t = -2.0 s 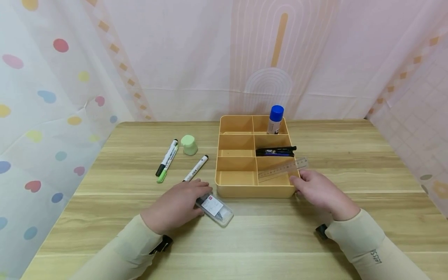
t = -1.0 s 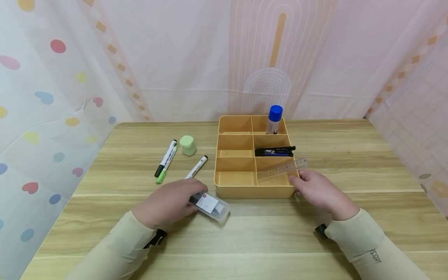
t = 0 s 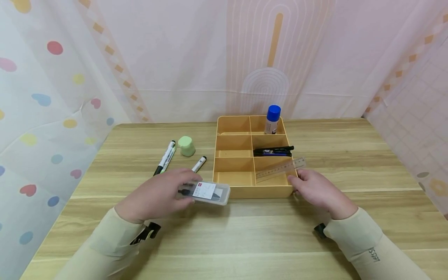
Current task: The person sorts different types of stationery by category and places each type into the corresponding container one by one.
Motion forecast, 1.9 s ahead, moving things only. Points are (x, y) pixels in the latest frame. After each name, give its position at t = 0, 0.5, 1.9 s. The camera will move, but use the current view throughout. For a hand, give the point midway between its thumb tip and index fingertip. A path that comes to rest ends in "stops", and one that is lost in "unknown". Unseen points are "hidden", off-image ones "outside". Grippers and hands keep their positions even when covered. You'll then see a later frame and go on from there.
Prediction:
clear plastic compass case: (204, 191) (208, 182) (219, 175)
left hand: (188, 190) (193, 181) (207, 174)

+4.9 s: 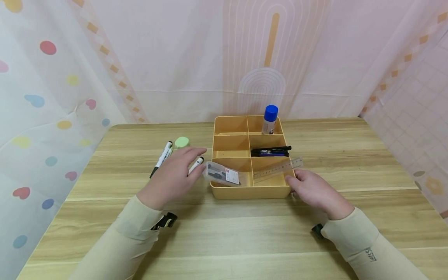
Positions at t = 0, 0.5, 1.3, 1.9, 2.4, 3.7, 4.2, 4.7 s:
white marker with black cap: (193, 168) (193, 168) (193, 168) (190, 173) (189, 173) (188, 164) (190, 158) (197, 154)
left hand: (196, 157) (181, 167) (175, 181) (174, 186) (172, 186) (170, 177) (169, 172) (175, 165)

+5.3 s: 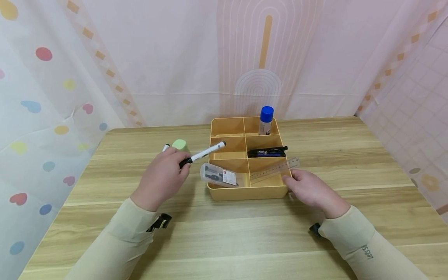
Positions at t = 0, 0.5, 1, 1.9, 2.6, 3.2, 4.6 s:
white marker with black cap: (203, 153) (209, 154) (213, 156) (218, 157) stops
left hand: (181, 161) (187, 158) (192, 158) (196, 155) (199, 156) stops

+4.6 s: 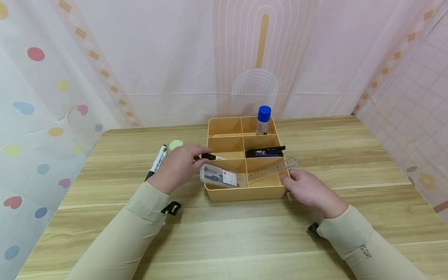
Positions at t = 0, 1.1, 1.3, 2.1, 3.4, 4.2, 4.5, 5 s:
left hand: (200, 156) (182, 153) (177, 154) (156, 164) (144, 173) stops

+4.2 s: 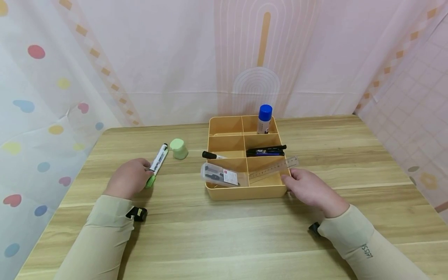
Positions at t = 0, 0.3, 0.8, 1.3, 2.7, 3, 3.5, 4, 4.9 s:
white marker with black cap: (157, 161) (157, 161) (156, 161) (152, 162) (165, 142) (179, 144) (193, 146) (201, 148) (210, 151)
left hand: (143, 171) (143, 171) (142, 172) (141, 177) (148, 154) (158, 154) (170, 154) (176, 153) (183, 151)

